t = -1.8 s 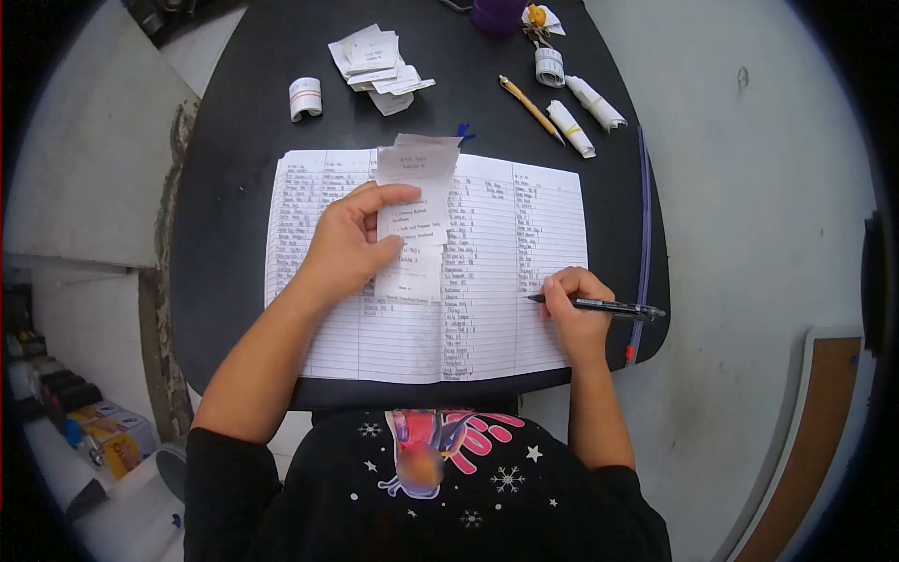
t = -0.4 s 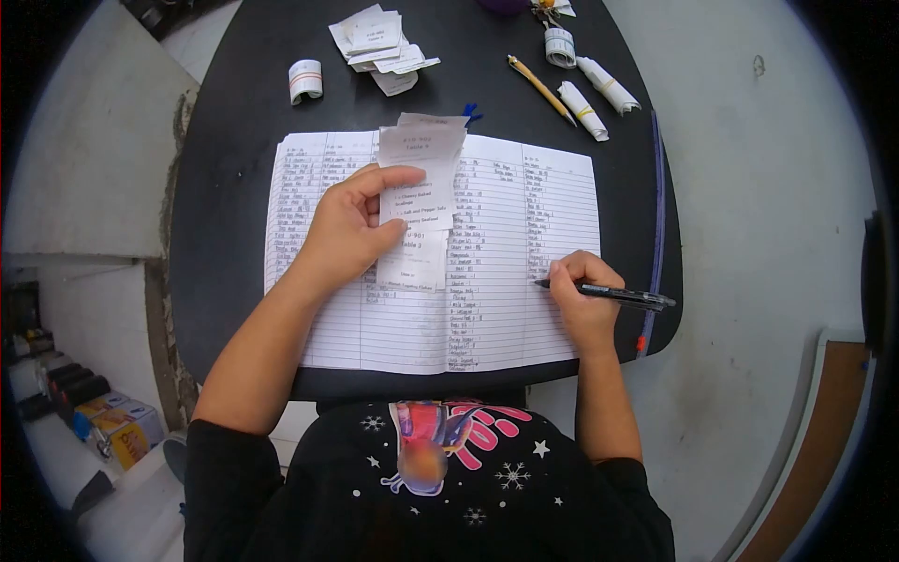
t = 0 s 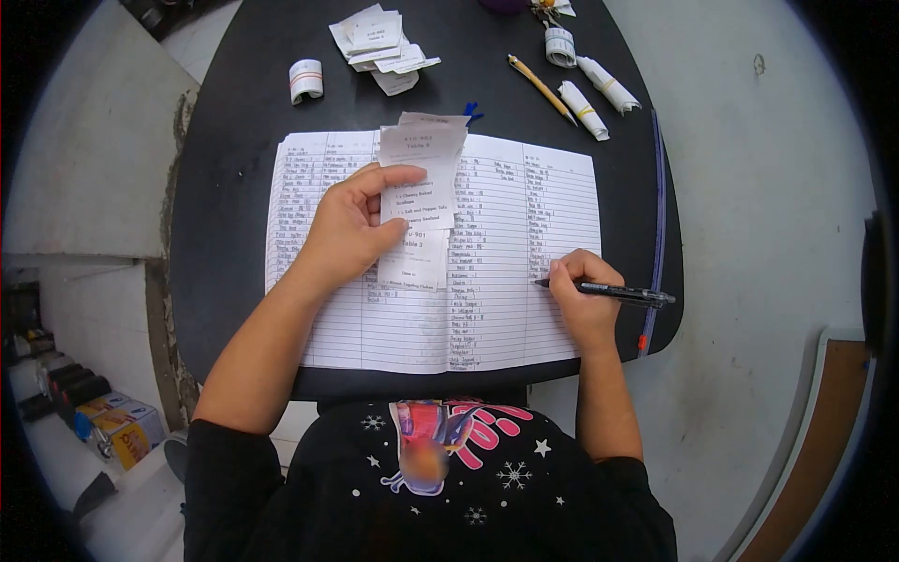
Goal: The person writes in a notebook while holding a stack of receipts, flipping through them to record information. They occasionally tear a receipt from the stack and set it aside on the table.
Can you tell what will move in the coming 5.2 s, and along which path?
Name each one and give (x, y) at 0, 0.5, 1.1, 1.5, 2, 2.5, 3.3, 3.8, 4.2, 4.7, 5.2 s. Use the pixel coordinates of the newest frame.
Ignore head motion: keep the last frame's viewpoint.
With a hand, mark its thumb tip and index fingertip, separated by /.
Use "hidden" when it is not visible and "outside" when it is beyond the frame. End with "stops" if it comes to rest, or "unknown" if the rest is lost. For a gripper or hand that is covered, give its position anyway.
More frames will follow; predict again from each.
black pen: (605, 291) (607, 290) (603, 293) (604, 291) (606, 291) (605, 292) (611, 291) (611, 294) (612, 293) (617, 293) (624, 289)
right hand: (552, 265)/(560, 281) (554, 263)/(561, 281) (549, 265)/(559, 281) (552, 264)/(562, 282) (555, 265)/(562, 281) (554, 266)/(565, 283) (560, 266)/(569, 283) (562, 266)/(571, 284) (564, 265)/(575, 285) (568, 265)/(581, 285) (573, 264)/(581, 283)

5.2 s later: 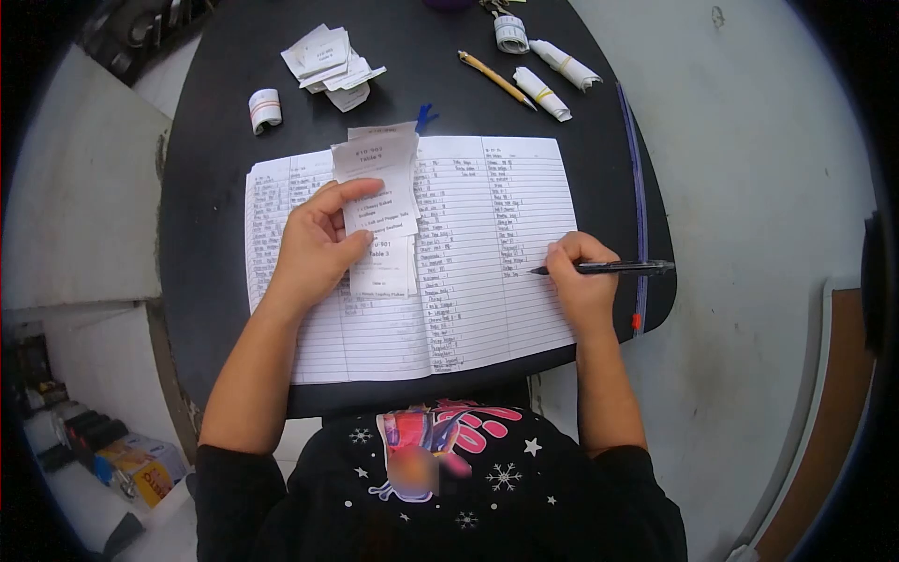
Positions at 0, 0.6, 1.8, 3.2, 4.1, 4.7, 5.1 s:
black pen: (603, 268) (598, 273) (443, 290) (443, 311) (440, 312) (585, 264) (583, 283)
left hand: (369, 242)/(382, 190) (370, 241)/(381, 188) (364, 250)/(375, 176) (354, 252)/(376, 178) (363, 250)/(376, 176) stops
right hand: (546, 250)/(557, 268) (544, 250)/(555, 267) (413, 247)/(400, 203) (425, 263)/(397, 243) (424, 265)/(394, 245) (603, 224)/(522, 245) (537, 256)/(528, 275)

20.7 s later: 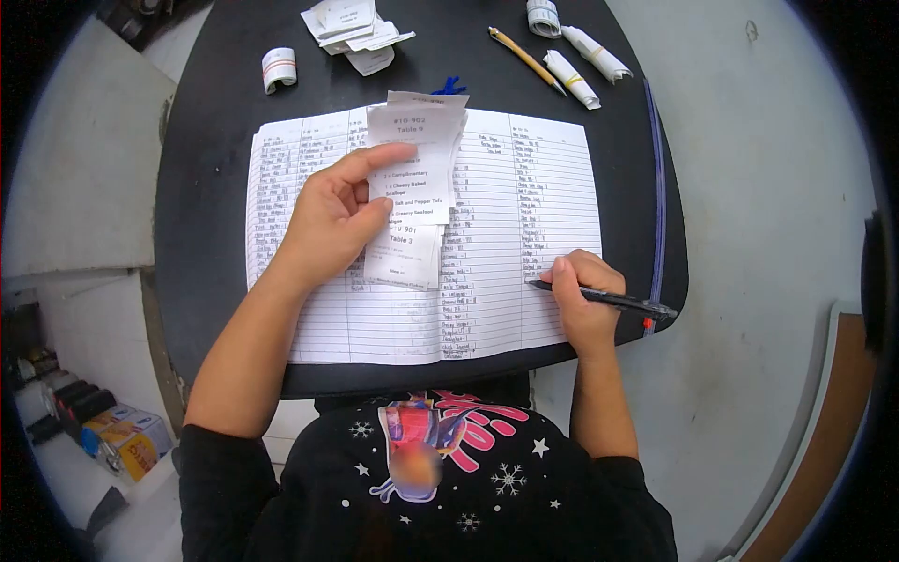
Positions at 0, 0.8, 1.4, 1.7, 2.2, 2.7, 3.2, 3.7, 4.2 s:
black pen: (604, 296) (607, 298) (612, 296) (610, 296) (612, 296) (615, 295) (618, 299) (626, 295) (626, 296)
right hand: (557, 262)/(554, 277) (563, 260)/(557, 276) (566, 260)/(561, 274) (565, 261)/(560, 276) (568, 259)/(564, 277) (571, 260)/(566, 275) (580, 259)/(570, 277) (592, 258)/(578, 283) (597, 257)/(581, 282)

